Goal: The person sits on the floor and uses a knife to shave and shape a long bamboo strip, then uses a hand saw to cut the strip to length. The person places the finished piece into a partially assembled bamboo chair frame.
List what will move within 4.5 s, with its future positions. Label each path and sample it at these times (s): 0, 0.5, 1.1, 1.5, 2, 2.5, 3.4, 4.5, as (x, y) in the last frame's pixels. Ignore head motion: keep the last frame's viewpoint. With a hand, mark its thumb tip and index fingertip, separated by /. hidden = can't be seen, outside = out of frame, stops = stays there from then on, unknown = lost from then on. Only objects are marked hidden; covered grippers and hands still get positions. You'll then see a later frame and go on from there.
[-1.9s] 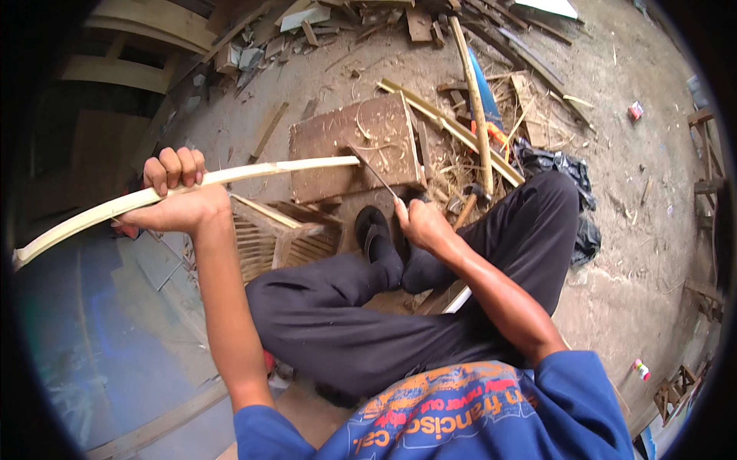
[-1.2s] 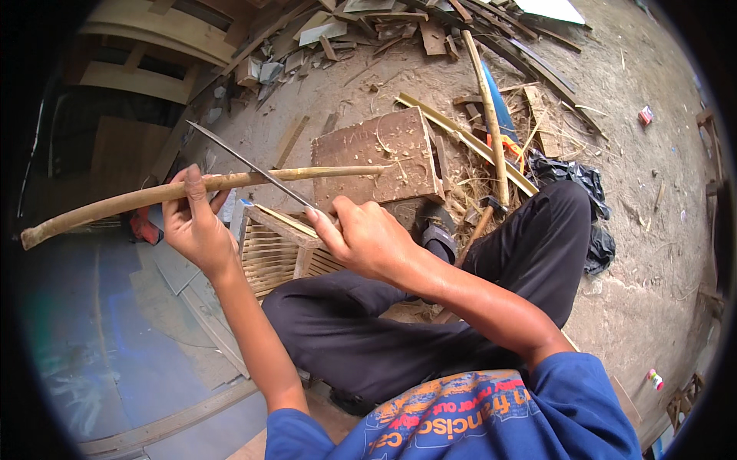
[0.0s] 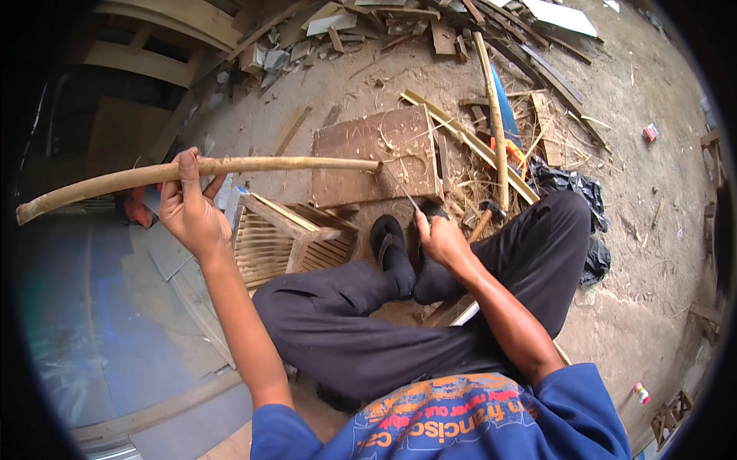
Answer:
long bamboo strip: (213, 166) (209, 157) (206, 161) (211, 165) (218, 149) stops
long knife with wooden handle: (403, 191) (339, 179) (287, 157) (286, 168) (356, 170) (394, 177) (311, 166) (366, 169)
left hand: (183, 155)/(191, 149) (188, 155)/(190, 143) (188, 156)/(197, 151) (189, 157)/(196, 151) (195, 146)/(201, 140) (192, 143)/(196, 141) (193, 142)/(198, 134) (195, 138)/(201, 129)
right hand: (418, 210)/(432, 230) (358, 207)/(376, 229) (324, 202)/(351, 215) (335, 207)/(363, 219) (380, 200)/(397, 218) (410, 206)/(423, 224) (350, 214)/(368, 223) (389, 197)/(405, 213)

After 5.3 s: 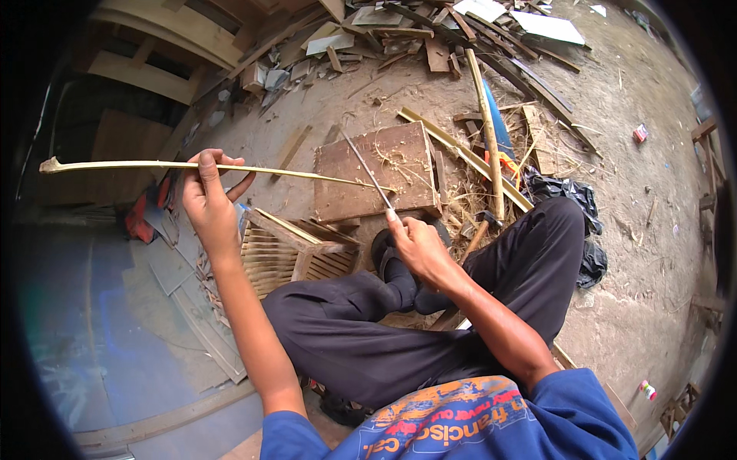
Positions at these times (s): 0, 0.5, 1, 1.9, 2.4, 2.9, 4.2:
long bamboo strip: (228, 167) (231, 179) (211, 177) (235, 171) (283, 134) outside (239, 36)
long knife with wooden handle: (371, 176) (267, 173) (306, 166) (400, 194) (456, 109) hidden hidden
left hand: (204, 154)/(223, 151) (217, 166)/(224, 163) (222, 162)/(227, 162) (213, 154)/(218, 156) (184, 171)/(197, 168) (260, 79)/(283, 99) (254, 11)/outside
right hand: (391, 213)/(403, 241) (318, 223)/(340, 233) (336, 217)/(359, 227) (412, 218)/(422, 238) (427, 135)/(417, 154) outside unknown

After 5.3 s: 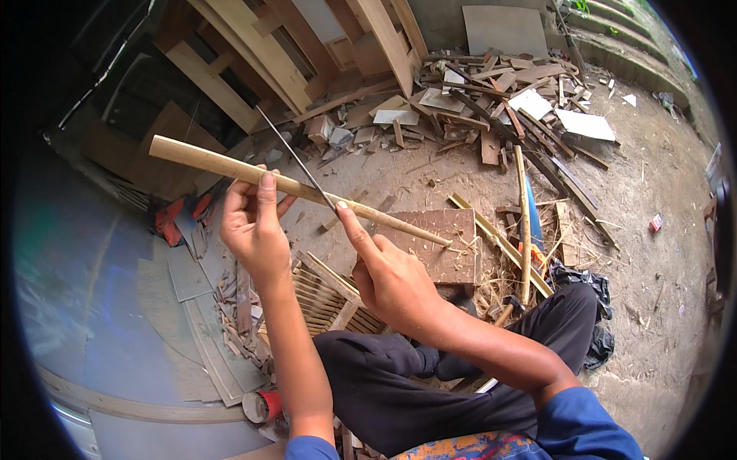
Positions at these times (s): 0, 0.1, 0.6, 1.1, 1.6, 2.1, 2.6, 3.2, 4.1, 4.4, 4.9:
long bamboo strip: (299, 190) (298, 193) (305, 195) (317, 195) (316, 194) (319, 197) (322, 206) (327, 213) (340, 208) (341, 210) (356, 203)
long knife with wooden handle: (307, 175) (323, 175) (339, 188) (357, 196) (365, 201) (412, 224) (448, 245) (410, 233) (381, 220) (453, 260) (453, 270)
left hand: (268, 176)/(266, 169) (265, 180)/(263, 175) (267, 184)/(265, 175) (270, 178)/(269, 167) (274, 175)/(273, 165) (268, 175)/(268, 166) (245, 186)/(251, 170) (249, 199)/(262, 185) (241, 184)/(274, 193) (238, 177)/(273, 186) (251, 159)/(288, 171)
right hand: (373, 268)/(355, 206) (375, 271)/(359, 209) (399, 281)/(386, 223) (411, 283)/(399, 226) (419, 283)/(410, 229) (446, 283)/(439, 246) (462, 287)/(462, 256) (438, 291)/(431, 247) (425, 302)/(416, 253) (466, 308)/(465, 276) (468, 312)/(466, 282)

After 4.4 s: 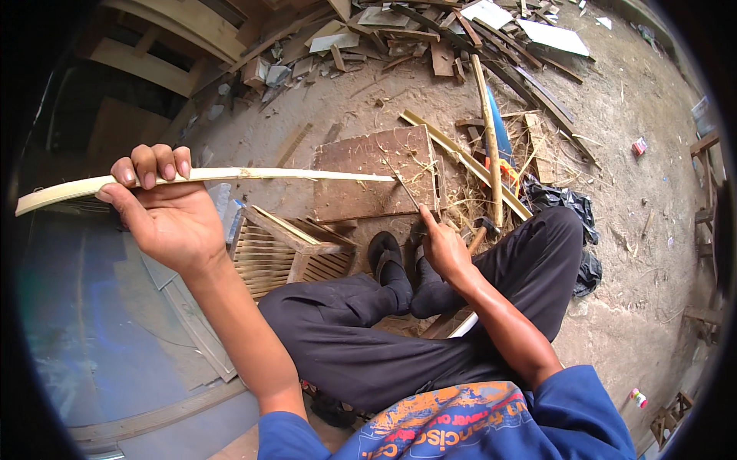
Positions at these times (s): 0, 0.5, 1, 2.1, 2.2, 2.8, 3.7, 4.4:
long bamboo strip: (219, 174) (228, 162) (238, 135) (273, 115) (276, 116) (257, 106) (280, 105) (293, 111)
long knife with wooden handle: (405, 187) (408, 197) (420, 203) (428, 210) (429, 214) (425, 207) (429, 207) (426, 214)
left hand: (95, 192)/(134, 181) (94, 170)/(138, 159) (98, 131)/(149, 121) (130, 68)/(189, 63) (132, 70)/(189, 67) (94, 91)/(158, 69) (131, 40)/(217, 24) (131, 44)/(209, 25)
right hand: (428, 240)/(422, 204) (432, 243)/(425, 209) (439, 240)/(440, 230) (443, 260)/(449, 256) (440, 262)/(448, 260) (433, 256)/(439, 252) (431, 250)/(452, 264) (427, 261)/(438, 275)

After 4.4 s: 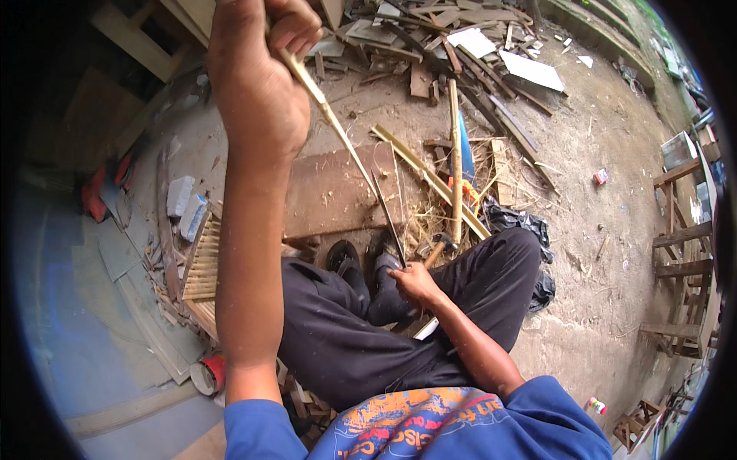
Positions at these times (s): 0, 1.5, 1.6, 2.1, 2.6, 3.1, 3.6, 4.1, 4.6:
long bamboo strip: (320, 101) (260, 160) (252, 156) (248, 166) (245, 174) (241, 168) (244, 170) (248, 167) (265, 164)
long knife with wooden handle: (390, 224) (374, 232) (372, 226) (347, 256) (344, 227) (377, 226) (372, 229) (296, 248) (378, 232)
left hand: outside (92, 130)/(159, 109) (87, 136)/(151, 116) (77, 145)/(141, 126) (76, 159)/(139, 145) (76, 156)/(139, 143) (75, 151)/(145, 130) (83, 141)/(150, 124) (90, 126)/(169, 121)
right hand: (388, 271)/(397, 284) (376, 274)/(378, 275) (373, 269)/(376, 275) (361, 285)/(369, 273) (360, 277)/(369, 273) (379, 270)/(378, 276) (375, 271)/(382, 274) (349, 294)/(361, 277) (369, 269)/(369, 284)

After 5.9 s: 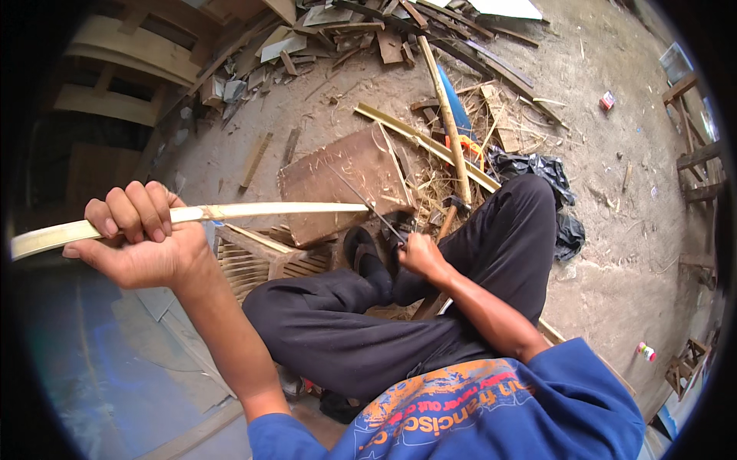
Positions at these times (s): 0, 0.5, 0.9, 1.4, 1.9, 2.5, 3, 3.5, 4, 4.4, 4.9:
long bamboo strip: (203, 213) (196, 215) (202, 227) (207, 237) (207, 239) (205, 246) (207, 239) (201, 240) (195, 243) stops
long knife with wooden handle: (374, 212) (376, 208) (379, 195) (369, 183) (369, 186) (369, 172) (369, 170) (387, 209) (382, 215) (388, 221) (382, 214)
left hand: (65, 258)/(119, 234) (67, 261)/(122, 233) (65, 277)/(122, 246) (78, 299)/(123, 272) (84, 309)/(128, 278) (84, 318)/(127, 288) (85, 308)/(130, 277) (86, 315)/(130, 279) (83, 305)/(131, 274) (83, 299)/(131, 272) (82, 296)/(131, 267)
right hand: (399, 248)/(406, 243) (394, 245)/(406, 252) (375, 231)/(388, 236) (388, 233)/(396, 237) (390, 237)/(397, 237) (381, 232)/(391, 234) (388, 233)/(395, 235) (396, 244)/(405, 246) (402, 254)/(411, 255) (398, 251)/(405, 248) (404, 257)/(415, 255)

